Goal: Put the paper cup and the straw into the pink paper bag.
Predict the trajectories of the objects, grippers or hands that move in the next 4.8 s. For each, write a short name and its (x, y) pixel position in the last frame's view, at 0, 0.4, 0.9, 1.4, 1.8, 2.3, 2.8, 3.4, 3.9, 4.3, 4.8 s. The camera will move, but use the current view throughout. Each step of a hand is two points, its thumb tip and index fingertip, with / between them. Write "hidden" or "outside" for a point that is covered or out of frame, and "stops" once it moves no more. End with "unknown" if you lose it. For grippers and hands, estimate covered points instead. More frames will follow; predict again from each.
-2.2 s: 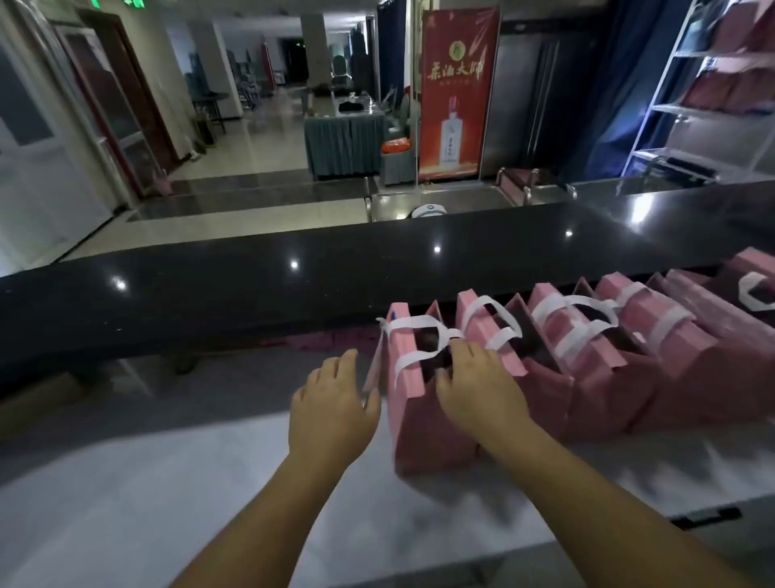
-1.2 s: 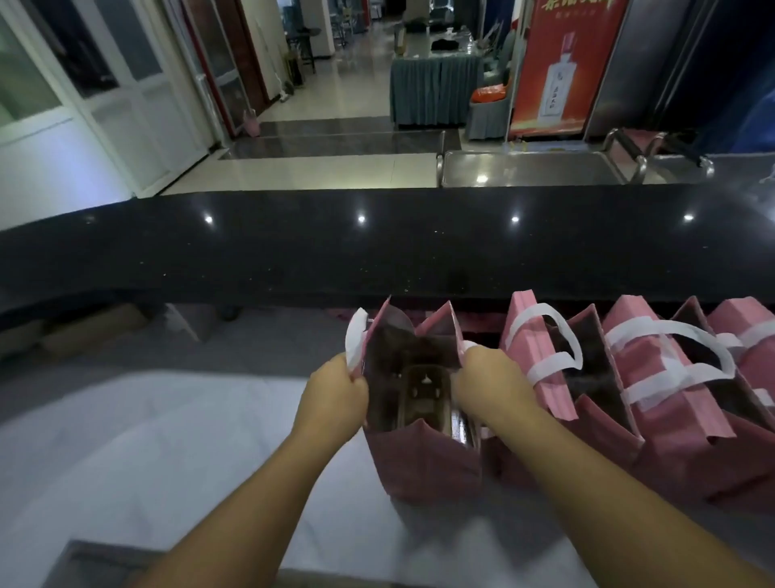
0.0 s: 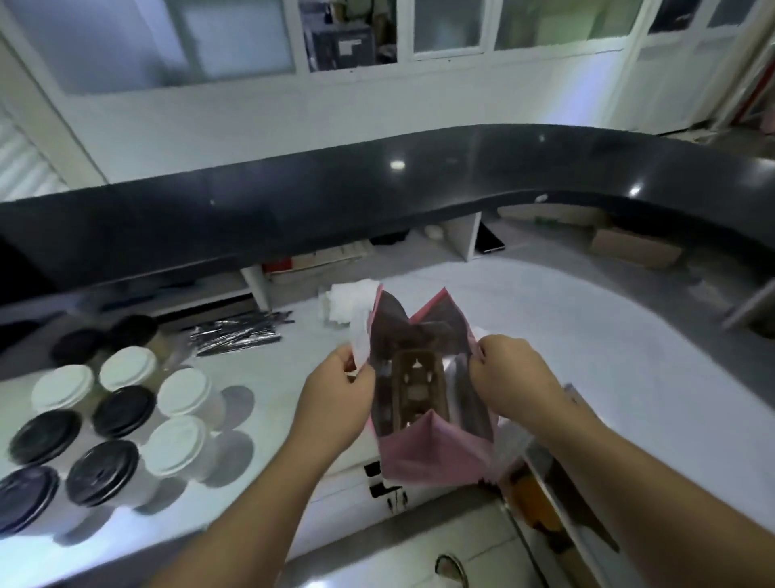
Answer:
pink paper bag with white handles: (426, 394) (318, 355) (285, 349) (301, 359) (301, 354) (311, 360) (323, 349) (318, 344) (317, 346) (314, 346) (310, 344)
white paper cup with white lid: (189, 396) (189, 396) (189, 396) (195, 390) (201, 384) (260, 240) (317, 327) (325, 334) (331, 342) (330, 337) (316, 332)
left hand: (369, 361)/(369, 374) (257, 330)/(266, 333) (237, 363)/(236, 336) (197, 398)/(187, 371) (206, 397)/(192, 367) (262, 270)/(260, 201) (312, 339)/(320, 302) (314, 345)/(321, 315) (324, 357)/(326, 324) (325, 351)/(323, 321) (194, 380)/(204, 354)
right hand: (476, 355)/(479, 373) (364, 319)/(371, 337) (323, 322)/(329, 339) (328, 328)/(335, 346) (323, 330)/(333, 348) (332, 321)/(347, 341) (359, 319)/(375, 334) (355, 317)/(370, 330) (356, 318)/(369, 332) (355, 311)/(367, 327) (342, 306)/(362, 328)

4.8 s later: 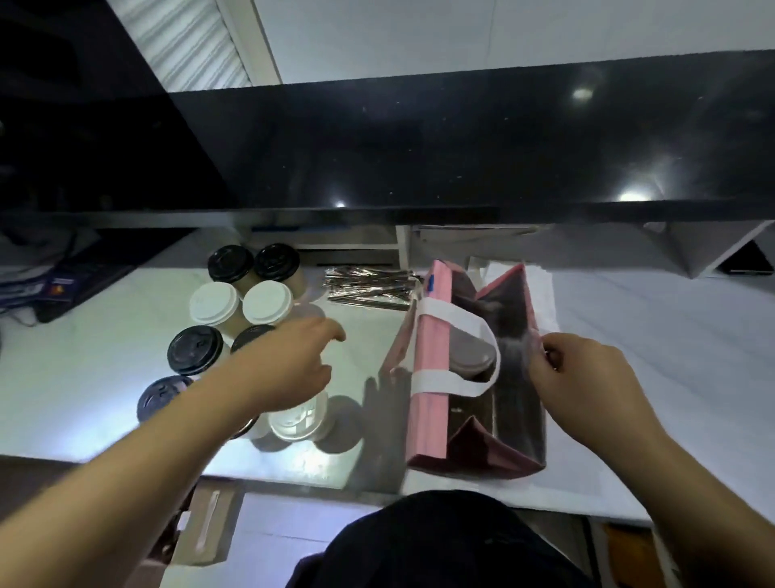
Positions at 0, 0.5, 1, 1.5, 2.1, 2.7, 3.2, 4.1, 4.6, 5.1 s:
pink paper bag with white handles: (472, 376) (469, 379) (481, 394) (481, 381) (477, 377) (467, 370) (480, 363) (472, 361) (473, 357) (486, 379)
white paper cup with white lid: (302, 416) (308, 408) (456, 291) (484, 386) (482, 413) (477, 421) (469, 398) stops
wrapped black straws: hidden hidden hidden hidden hidden hidden hidden (380, 309) (379, 234) (536, 277)
left hand: (328, 362)/(342, 332) (306, 435)/(320, 377) (448, 350)/(462, 226) (484, 405)/(505, 356) (448, 394)/(509, 376) (455, 396)/(501, 392) (377, 254)/(387, 250) (378, 314)/(385, 310) (389, 252)/(399, 238) (529, 284)/(532, 280)
right hand: (532, 340)/(556, 385) (524, 346)/(539, 387) (522, 346)/(531, 380) (545, 351)/(560, 389) (546, 353)/(563, 389) (535, 357)/(548, 381) (531, 329)/(537, 373) (526, 341)/(533, 376) (519, 330)/(535, 376) (542, 351)/(549, 380)

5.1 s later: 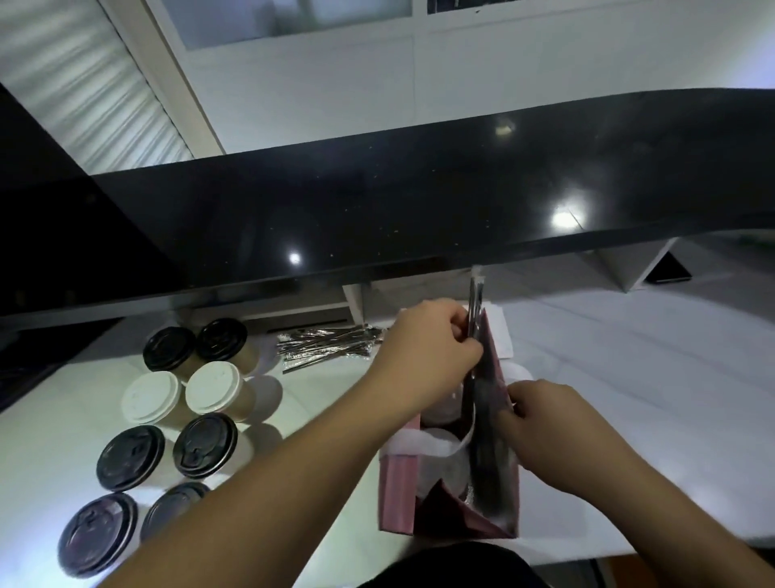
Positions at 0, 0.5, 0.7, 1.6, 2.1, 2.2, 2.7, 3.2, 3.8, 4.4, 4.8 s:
pink paper bag with white handles: (451, 443) (461, 445) (455, 446) (441, 423) (434, 420) (426, 417) (441, 419) (450, 406) (443, 387) stops
wrapped black straws: (472, 346) (528, 280) (504, 351) (483, 448) (483, 448) (483, 448) (483, 448) hidden hidden hidden hidden
white paper napkin: (496, 330) (496, 330) (496, 330) (496, 330) (496, 330) (496, 330) (496, 330) (496, 330) (466, 325) (464, 330) (465, 335)
left hand: (473, 338)/(476, 334) (492, 294)/(499, 280) (486, 359)/(491, 358) (442, 437)/(402, 372) (407, 438)/(383, 398) (391, 409)/(381, 397) (384, 353)/(396, 349) (367, 354)/(380, 348) (370, 346)/(383, 343) stops
right hand: (499, 403)/(512, 433) (503, 410)/(522, 436) (511, 408)/(520, 436) (483, 385)/(497, 392) (459, 323)/(450, 306) (468, 329)/(463, 321) (535, 429)/(536, 442) (492, 325)/(483, 323) (448, 354)/(451, 334) (461, 328)/(470, 341) (471, 317)/(476, 335)

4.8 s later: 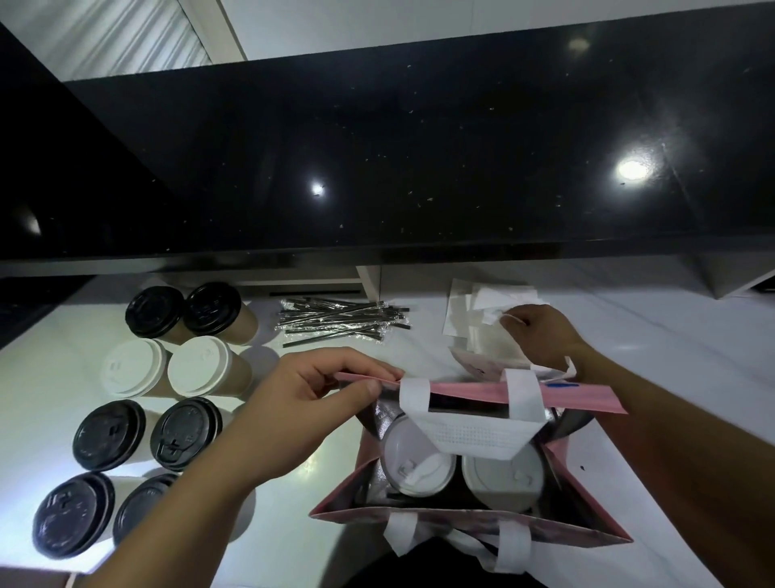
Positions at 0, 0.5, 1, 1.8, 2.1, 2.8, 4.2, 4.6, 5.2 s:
pink paper bag with white handles: (470, 464) (469, 484) (440, 546) (415, 567) outside (474, 562) (475, 549) (495, 572) (486, 568)
white paper napkin: (499, 330) (607, 320) (450, 529) (448, 475) (458, 521) hidden hidden hidden hidden
left hand: (375, 379)/(393, 375) (373, 357)/(397, 358) (388, 341)/(402, 351) (388, 354)/(399, 360) (373, 401)/(372, 353) (362, 483)/(391, 441) (387, 446)/(427, 422) (488, 446)/(487, 427) (373, 421)/(385, 413)
right hand: (511, 314)/(513, 335) (641, 298)/(624, 300) (460, 427)/(434, 404) (415, 498)/(439, 478) (563, 554)/(552, 540) (577, 495)/(544, 468) (528, 464)/(514, 437) (538, 463)/(532, 447) (594, 479)/(579, 462)

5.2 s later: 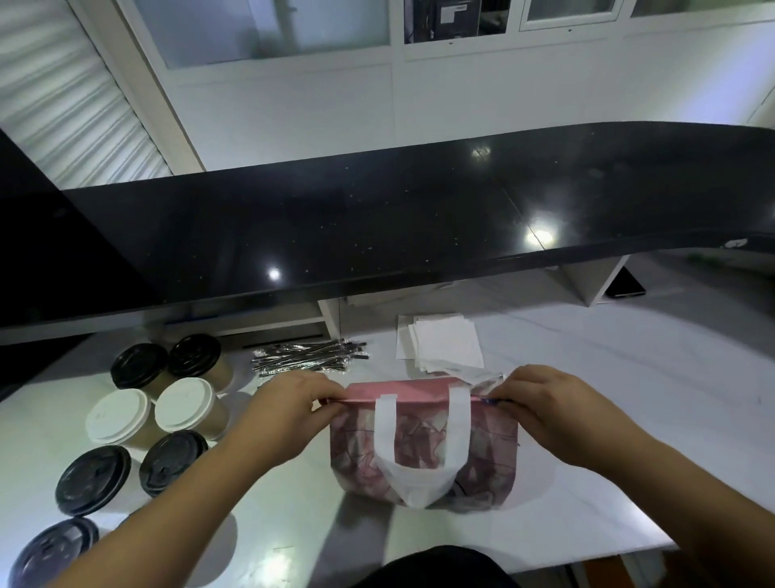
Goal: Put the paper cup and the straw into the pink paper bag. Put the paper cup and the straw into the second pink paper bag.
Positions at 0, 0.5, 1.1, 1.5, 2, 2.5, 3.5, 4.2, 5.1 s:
pink paper bag with white handles: (424, 443) (418, 445) (385, 347) (286, 203) (239, 195) (219, 190) stops
left hand: (342, 402)/(351, 396) (341, 389)/(351, 377) (231, 311)/(235, 299) (188, 229)/(191, 196) (164, 201)/(167, 183) (146, 196)/(148, 182) (560, 490)/(545, 422) unknown
right hand: (499, 406)/(489, 399) (471, 437)/(461, 413) (366, 236)/(387, 267) (208, 93)/(242, 105) (182, 108)/(181, 107) (129, 95)/(154, 96) (644, 541)/(684, 484) unknown

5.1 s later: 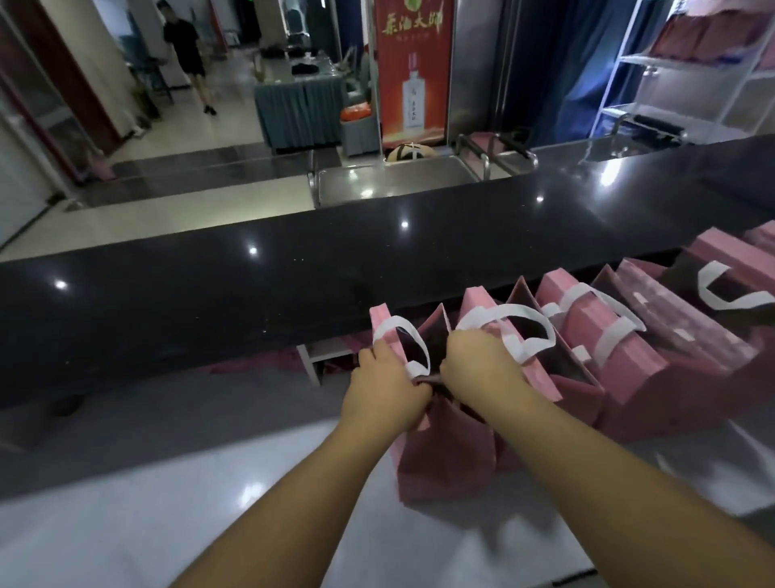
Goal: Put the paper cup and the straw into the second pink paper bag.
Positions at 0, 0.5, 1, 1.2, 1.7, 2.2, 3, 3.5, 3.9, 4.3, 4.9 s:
pink paper bag with white handles: (434, 406) (417, 398) outside hidden hidden hidden hidden hidden hidden hidden hidden
left hand: (432, 379)/(387, 347) (342, 374)/(350, 383) outside outside unknown
right hand: (460, 365)/(459, 370) (441, 362)/(445, 353) (172, 517)/(174, 537) outside unknown

